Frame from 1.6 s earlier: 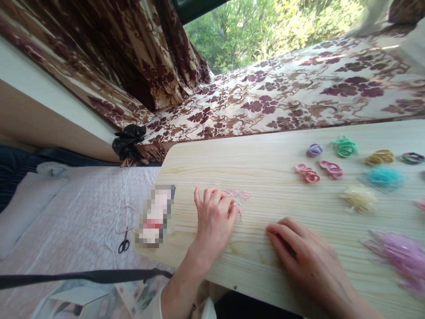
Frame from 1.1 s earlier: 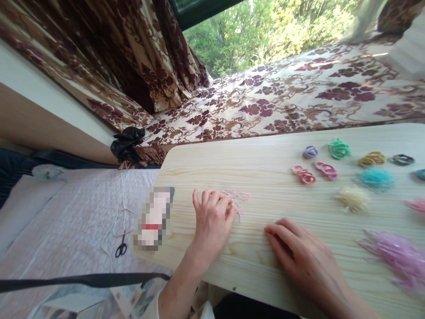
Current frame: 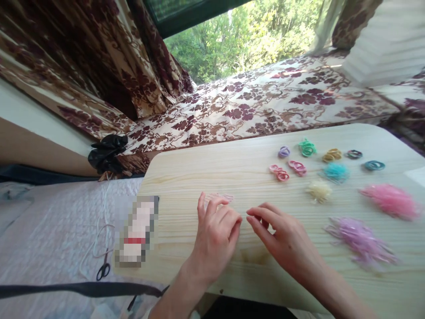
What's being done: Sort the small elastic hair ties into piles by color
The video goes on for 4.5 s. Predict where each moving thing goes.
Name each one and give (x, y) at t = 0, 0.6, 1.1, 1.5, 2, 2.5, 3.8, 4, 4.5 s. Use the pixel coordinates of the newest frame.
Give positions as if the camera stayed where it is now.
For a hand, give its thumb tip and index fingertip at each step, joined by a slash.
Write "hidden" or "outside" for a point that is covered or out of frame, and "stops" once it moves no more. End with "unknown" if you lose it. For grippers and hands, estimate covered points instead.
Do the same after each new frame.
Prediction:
small blue hair tie: (244, 218) (355, 176) hidden hidden hidden hidden hidden hidden hidden
small pink hair tie: (221, 217) (221, 217) (221, 217) (221, 217) (221, 217) (221, 217) (228, 224) (238, 227) (243, 222)
left hand: (235, 217)/(241, 224) (237, 217)/(243, 217) (222, 212)/(227, 211) (205, 211)/(210, 211) (221, 232)/(230, 227) (221, 229)/(222, 231) (225, 223)/(229, 230) (231, 225)/(235, 233) (236, 229)/(241, 222)
right hand: (252, 215)/(246, 219) (354, 173)/(356, 181) (359, 168)/(360, 175) (260, 225)/(256, 227) (244, 227)/(240, 230) (245, 226)/(240, 230) (246, 225)/(240, 222) (246, 225)/(241, 228) (249, 221)/(244, 228)

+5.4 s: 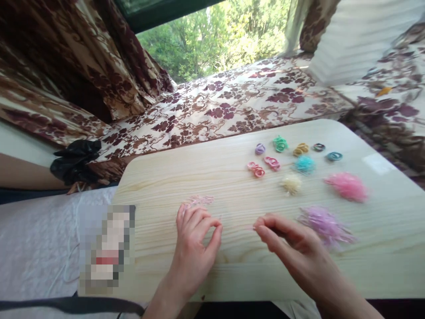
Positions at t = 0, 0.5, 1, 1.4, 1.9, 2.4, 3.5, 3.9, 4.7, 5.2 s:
small pink hair tie: (254, 227) (371, 185) hidden hidden hidden hidden hidden hidden hidden hidden
small purple hair tie: hidden hidden hidden hidden (228, 233) (239, 239) (340, 237) (339, 231) hidden hidden
left hand: (217, 223)/(222, 228) (222, 226)/(227, 227) (206, 220)/(211, 223) (217, 221)/(218, 227) (223, 229)/(226, 238) (228, 235)/(232, 247) (231, 232)/(237, 235) (228, 231)/(235, 233) (169, 237)/(175, 242) (186, 232)/(193, 227)
right hand: (258, 222)/(259, 236) (372, 184)/(369, 189) unknown

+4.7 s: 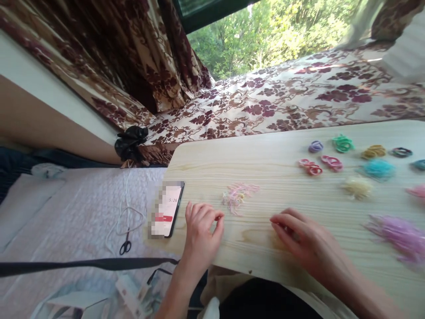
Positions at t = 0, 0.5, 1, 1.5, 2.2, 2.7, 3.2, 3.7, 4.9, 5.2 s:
left hand: (219, 214)/(224, 219) (233, 214)/(240, 210) (228, 216)/(234, 214) (227, 214)/(232, 213) (227, 215)/(232, 214) (228, 216)/(233, 215) (227, 215)/(231, 218) (226, 217)/(231, 220) (235, 214)/(241, 209) (236, 216)/(239, 216)

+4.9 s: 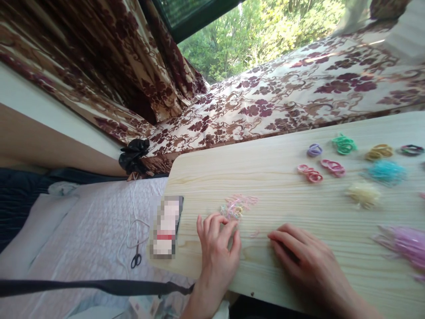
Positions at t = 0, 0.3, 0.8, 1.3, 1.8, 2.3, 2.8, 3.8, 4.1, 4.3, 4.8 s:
small blue hair tie: hidden hidden hidden hidden hidden (222, 213) (223, 212) (223, 211) (224, 210) (224, 210) (254, 231)
left hand: (233, 230)/(240, 224) (235, 232)/(237, 232) (237, 230)/(239, 231) (241, 232)/(247, 231) (227, 227)/(232, 225) (218, 220)/(222, 217) (218, 215)/(222, 219) (217, 216)/(223, 213) (218, 215)/(223, 218) (217, 216)/(223, 219) (246, 230)/(254, 237)

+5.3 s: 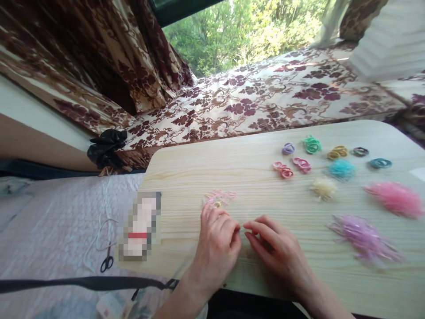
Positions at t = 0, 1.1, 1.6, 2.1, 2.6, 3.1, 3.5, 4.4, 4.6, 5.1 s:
small blue hair tie: (242, 228) (348, 195) (353, 167) hidden hidden hidden hidden hidden hidden hidden
left hand: (232, 227)/(238, 233) (218, 218)/(223, 216) (214, 218)/(218, 215) (204, 213)/(210, 214) (196, 207)/(200, 205) (193, 209)/(200, 207) (194, 212)/(199, 212) (194, 216)/(197, 218) (194, 214)/(197, 218) (195, 211)/(197, 218)
right hand: (250, 230)/(243, 228) (356, 200)/(346, 199) (358, 167)/(351, 170) (301, 212)/(296, 206) (248, 227)/(243, 224) stops

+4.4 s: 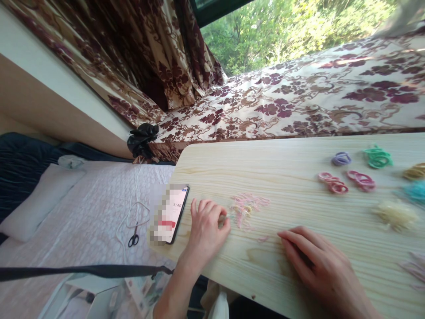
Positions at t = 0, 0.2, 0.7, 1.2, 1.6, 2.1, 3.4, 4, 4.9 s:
small pale yellow hair tie: (228, 214) (228, 212) (230, 211) (266, 231) (282, 237) (303, 241) outside hidden hidden
small blue hair tie: hidden hidden hidden hidden hidden hidden hidden (229, 218) (241, 220)
left hand: (223, 216)/(226, 220) (223, 214)/(226, 219) (224, 212)/(227, 219) (261, 230)/(263, 237) (270, 233)/(274, 242) (282, 230)/(286, 241) (249, 222)/(254, 221) (218, 218)/(224, 219) (234, 220)/(238, 227)
right hand: (287, 241)/(278, 237) (287, 241)/(278, 237) (286, 239)/(277, 235) (290, 239)/(281, 231) (292, 241)/(285, 241) (312, 247)/(305, 238) outside (287, 235)/(279, 230) (289, 235)/(280, 231)

